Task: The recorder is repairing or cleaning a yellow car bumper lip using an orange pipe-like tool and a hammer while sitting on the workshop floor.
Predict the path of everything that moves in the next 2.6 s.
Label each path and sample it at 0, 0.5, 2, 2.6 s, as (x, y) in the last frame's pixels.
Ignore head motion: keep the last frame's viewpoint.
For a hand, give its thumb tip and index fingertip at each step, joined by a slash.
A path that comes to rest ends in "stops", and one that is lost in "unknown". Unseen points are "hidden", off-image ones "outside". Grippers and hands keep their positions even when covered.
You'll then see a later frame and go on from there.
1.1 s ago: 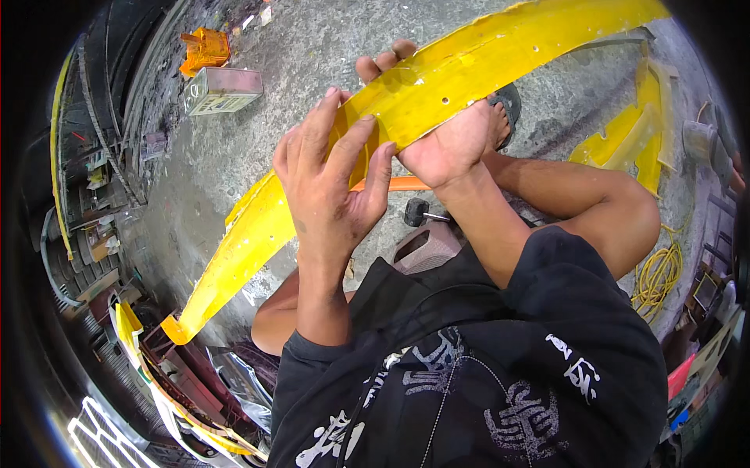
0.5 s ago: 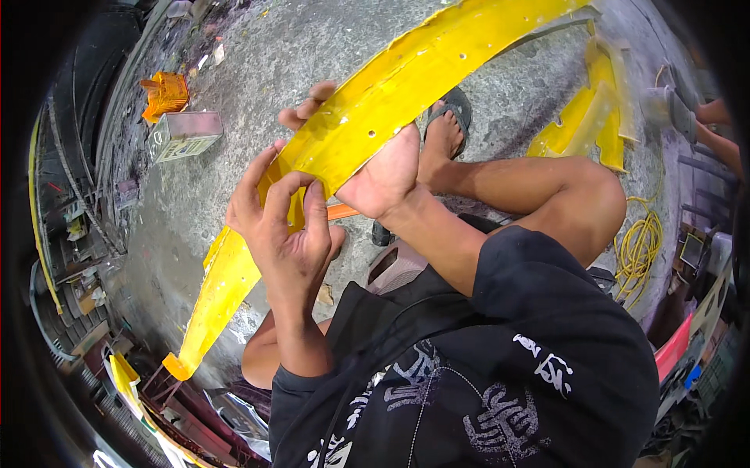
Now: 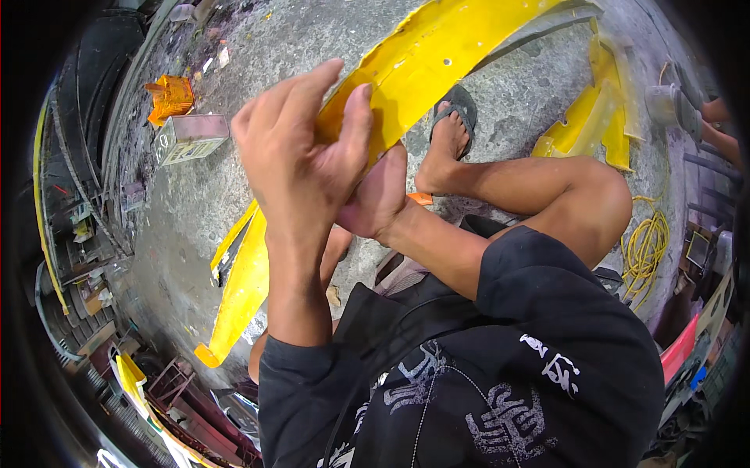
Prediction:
long yellow car bumper lip: (381, 115) (384, 115) (358, 138) (350, 145)
left hand: (353, 95)/(332, 64) (354, 88)/(342, 74) (350, 94)/(342, 80) (360, 88)/(349, 77)
right hand: (383, 110)/(319, 99) (365, 121)/(315, 105) (370, 120)/(310, 107) (387, 112)/(319, 91)

